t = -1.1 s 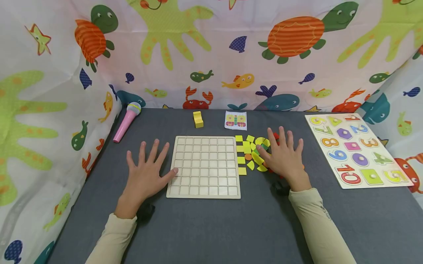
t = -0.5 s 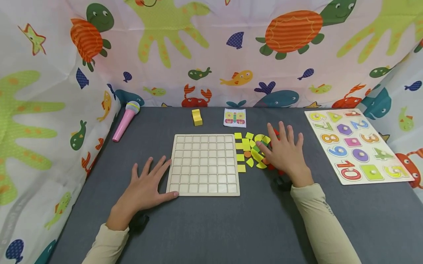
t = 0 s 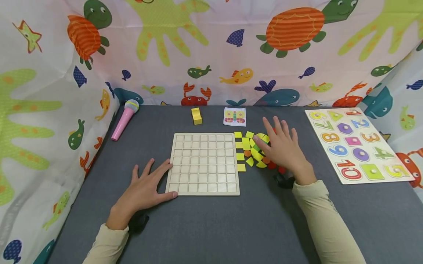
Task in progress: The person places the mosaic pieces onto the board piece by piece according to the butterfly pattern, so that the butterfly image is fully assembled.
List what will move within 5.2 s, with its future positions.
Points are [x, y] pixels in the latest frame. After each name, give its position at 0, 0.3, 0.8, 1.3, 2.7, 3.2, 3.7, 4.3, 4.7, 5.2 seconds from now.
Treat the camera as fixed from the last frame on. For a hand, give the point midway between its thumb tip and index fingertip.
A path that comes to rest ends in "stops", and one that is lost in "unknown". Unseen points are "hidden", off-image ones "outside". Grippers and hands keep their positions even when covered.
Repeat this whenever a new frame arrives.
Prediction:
yellow quarter-circle mosaic piece: [266, 139] hidden hidden hidden [262, 136] [260, 132] [233, 131] [200, 135] [187, 139] [179, 144]
right hand: [259, 128] [253, 123] [241, 125] [246, 129] [260, 136] [259, 131] [234, 129] [201, 134] [189, 138] [182, 141]

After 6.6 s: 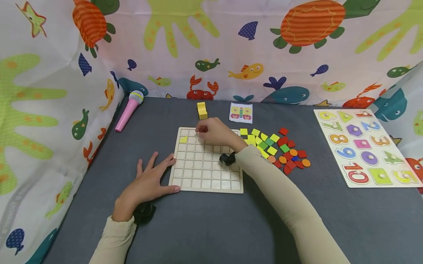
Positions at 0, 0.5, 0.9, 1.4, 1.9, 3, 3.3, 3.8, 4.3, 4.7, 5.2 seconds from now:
yellow square mosaic piece: [243, 131] [243, 131] [243, 131] [243, 132] [245, 130] [204, 136] [195, 137] [191, 139] stops
right hand: [200, 134] [229, 128] [246, 128] [244, 132] [245, 131] [207, 134] [197, 136] [194, 137] [194, 137] [195, 137] [220, 127]

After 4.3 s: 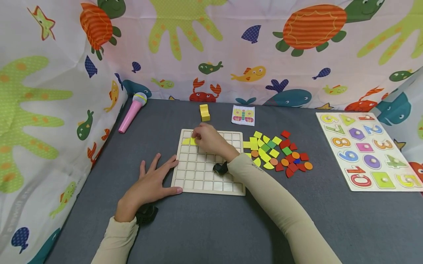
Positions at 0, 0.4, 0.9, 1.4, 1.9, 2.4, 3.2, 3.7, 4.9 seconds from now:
yellow quarter-circle mosaic piece: [266, 139] [266, 139] [266, 139] [266, 139] [266, 139] [266, 139] [264, 136] [247, 133] [207, 138]
right hand: [196, 139] [197, 139] [223, 129] [252, 127] [264, 133] [265, 139] [263, 135] [248, 134] [210, 138]

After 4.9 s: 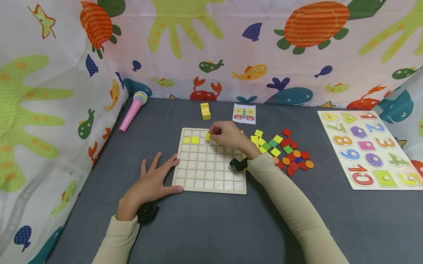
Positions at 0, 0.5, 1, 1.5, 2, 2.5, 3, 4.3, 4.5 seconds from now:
right hand: [211, 137] [205, 139] [204, 140] [205, 141] [221, 136] [248, 134] [257, 144] [283, 161] [284, 161]

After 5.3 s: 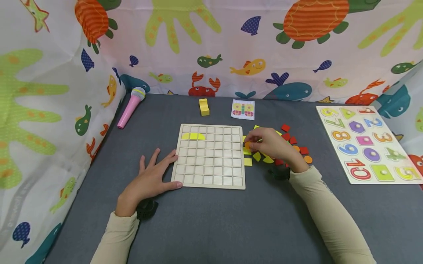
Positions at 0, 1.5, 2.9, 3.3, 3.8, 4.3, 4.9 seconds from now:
orange round mosaic piece: [249, 144] [210, 137] stops
yellow quarter-circle mosaic piece: [260, 137] [260, 137] hidden [260, 137] [260, 137] [256, 131] [226, 132]
right hand: [248, 144] [210, 136] [255, 133] [259, 137] [259, 137] [257, 131] [230, 133]

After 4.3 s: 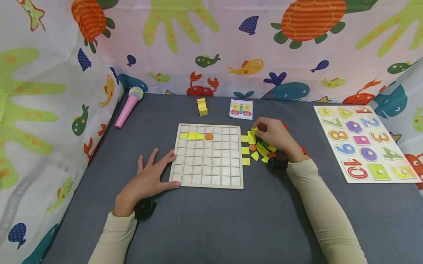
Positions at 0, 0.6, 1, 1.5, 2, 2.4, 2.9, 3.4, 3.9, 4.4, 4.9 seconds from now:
yellow quarter-circle mosaic piece: [254, 131] [225, 132] [216, 136] stops
yellow square mosaic piece: [255, 128] [255, 128] [255, 128] [255, 128] [255, 128] [255, 128] [255, 128] [255, 128] [255, 128] [239, 129] [226, 136]
right hand: [255, 131] [228, 132] [220, 136] [218, 135] [219, 137] [228, 133] [250, 125] [255, 129] [257, 127] [241, 128] [228, 134]

